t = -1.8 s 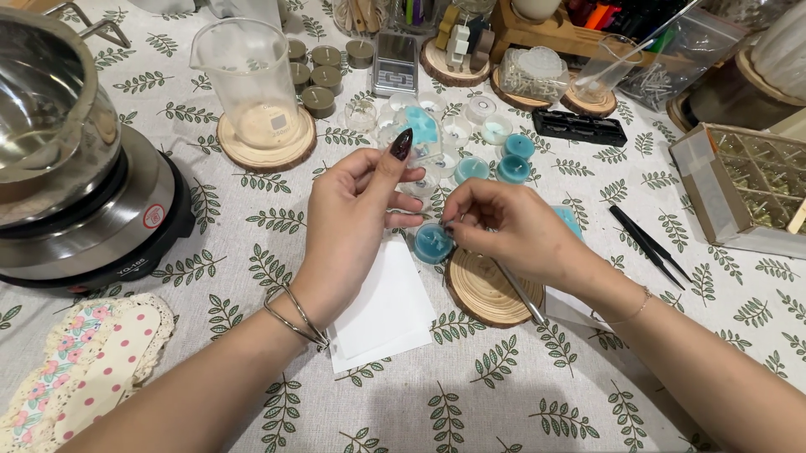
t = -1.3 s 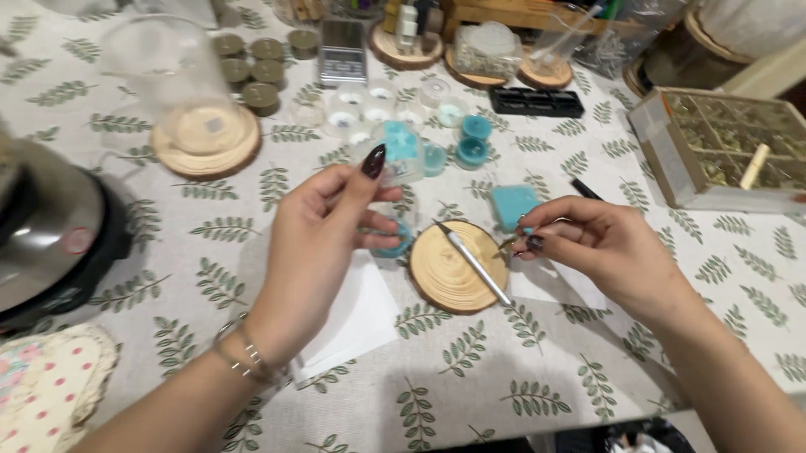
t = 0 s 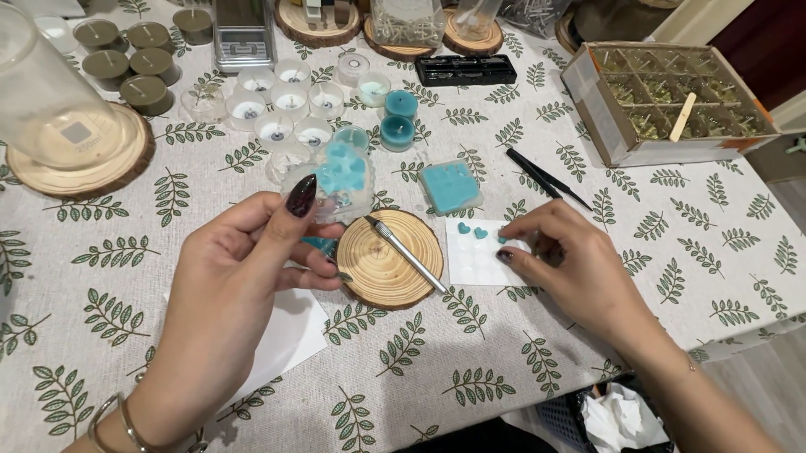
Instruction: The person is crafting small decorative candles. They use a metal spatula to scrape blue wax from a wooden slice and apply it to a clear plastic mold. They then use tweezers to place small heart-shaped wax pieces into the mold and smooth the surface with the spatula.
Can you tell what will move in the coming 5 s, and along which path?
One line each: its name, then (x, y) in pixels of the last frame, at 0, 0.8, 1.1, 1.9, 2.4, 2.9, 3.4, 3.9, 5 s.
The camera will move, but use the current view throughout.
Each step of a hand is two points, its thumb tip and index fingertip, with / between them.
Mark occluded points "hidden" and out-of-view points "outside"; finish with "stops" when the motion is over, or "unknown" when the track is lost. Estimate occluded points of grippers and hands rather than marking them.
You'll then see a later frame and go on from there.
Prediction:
clear silicone mold with blue wax: (336, 180) (338, 180) (341, 184) (378, 209) (373, 216) (371, 220) (373, 217) (372, 217) (376, 234)
left hand: (301, 208)/(330, 223) (302, 207)/(333, 223) (306, 208)/(336, 225) (335, 240)/(358, 236) (324, 229)/(353, 224) (333, 234)/(361, 218) (360, 263)/(372, 238) (364, 264)/(375, 238) (374, 281)/(392, 249)
right hand: (509, 258)/(506, 240) (503, 246)/(497, 233) (521, 237)/(512, 223) (424, 199)/(399, 193) (417, 211)/(393, 205) (425, 208)/(403, 208) (425, 213)/(399, 214) (420, 216)/(404, 222) (428, 216)/(397, 227)

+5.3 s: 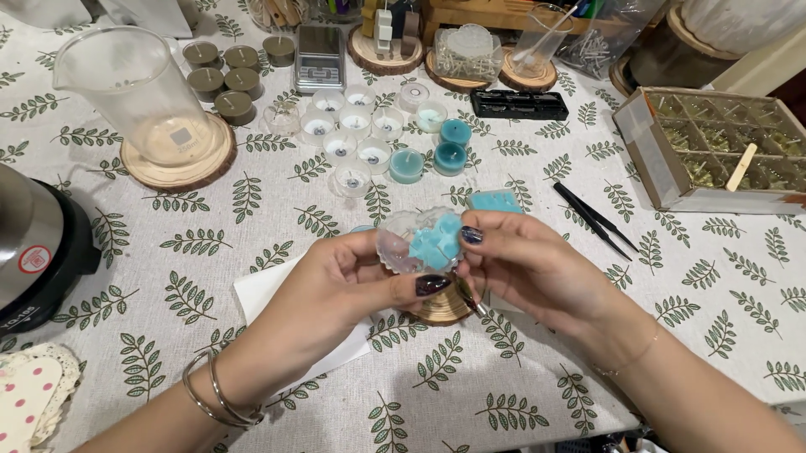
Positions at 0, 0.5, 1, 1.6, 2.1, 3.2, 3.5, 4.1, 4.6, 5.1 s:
clear silicone mold with blue wax: (421, 243) (423, 242) (426, 241) (428, 215) (419, 220) (426, 229) (419, 227) (421, 227) (411, 217) (407, 214)
left hand: (419, 284)/(435, 264) (416, 285)/(430, 265) (413, 282)/(432, 267) (388, 238)/(411, 239) (404, 255)/(425, 247) (398, 243)/(423, 248) (392, 246)/(414, 239) (394, 242)/(421, 246) (393, 250)/(417, 248) (393, 251)/(412, 262)
right hand: (468, 240)/(457, 248) (470, 236)/(450, 239) (475, 234)/(459, 243) (465, 231)/(445, 242) (455, 244)/(442, 246) (461, 246)/(444, 250) (458, 254)/(436, 246) (455, 249)/(435, 244) (462, 238)/(457, 212) (462, 241)/(443, 212)

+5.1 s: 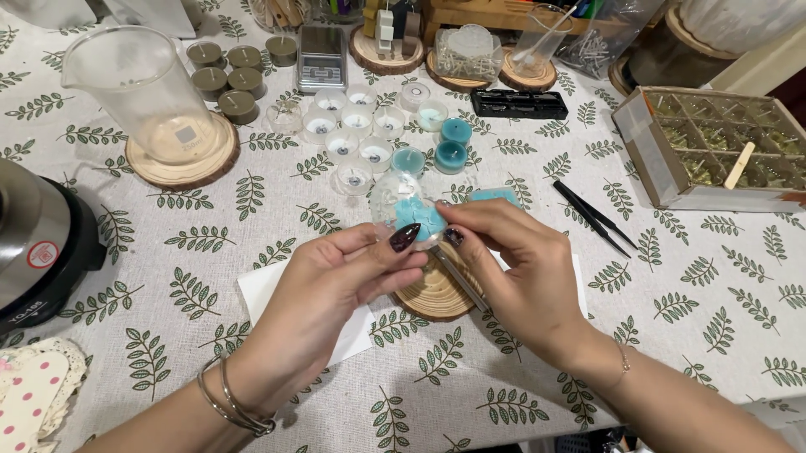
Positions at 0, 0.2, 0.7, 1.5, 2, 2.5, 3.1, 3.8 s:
clear silicone mold with blue wax: (407, 210) (410, 211) (416, 218) (418, 231) stops
left hand: (392, 246)/(412, 257) (392, 245)/(415, 252) (398, 245)/(419, 242) (415, 261)/(423, 268) (406, 255)/(424, 276) (408, 256)/(426, 285) (408, 255)/(427, 283) (408, 252)/(427, 278)
right hand: (461, 236)/(442, 208) (456, 241)/(443, 207) (470, 234)/(447, 224) (458, 255)/(439, 256) (452, 259)/(434, 254) (454, 257)/(436, 252) (452, 246)/(435, 248) (454, 245)/(426, 242)

